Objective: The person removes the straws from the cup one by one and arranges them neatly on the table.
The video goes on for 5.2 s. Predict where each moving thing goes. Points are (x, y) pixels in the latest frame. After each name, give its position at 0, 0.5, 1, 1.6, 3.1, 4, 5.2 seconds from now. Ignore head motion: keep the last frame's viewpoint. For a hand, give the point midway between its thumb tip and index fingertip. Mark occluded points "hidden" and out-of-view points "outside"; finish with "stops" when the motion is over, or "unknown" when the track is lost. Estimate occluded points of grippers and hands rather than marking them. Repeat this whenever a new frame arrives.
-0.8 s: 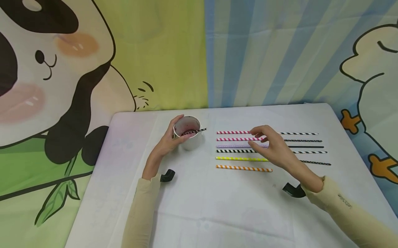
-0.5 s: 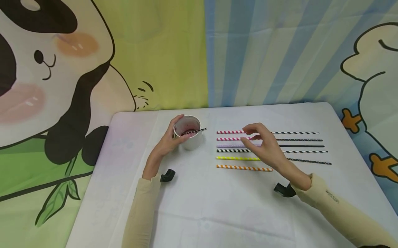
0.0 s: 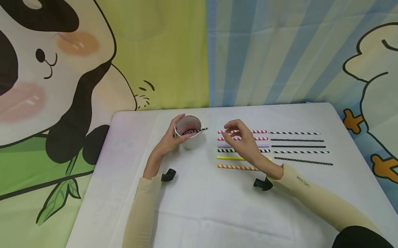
black straw with white pattern: (195, 131) (195, 131) (196, 131) (196, 131) (199, 118) (215, 121) (244, 132)
right hand: (223, 131) (203, 133) (199, 131) (198, 131) (198, 116) (216, 121) (239, 134)

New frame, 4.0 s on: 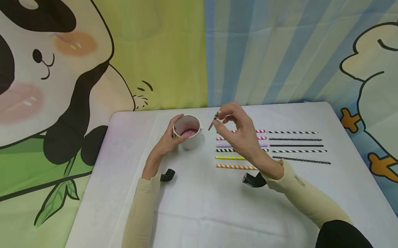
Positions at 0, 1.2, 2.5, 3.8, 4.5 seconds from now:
black straw with white pattern: (214, 121) (242, 132) (271, 146) (305, 165) (305, 172)
right hand: (215, 120) (237, 134) (268, 149) (291, 169) (291, 174)

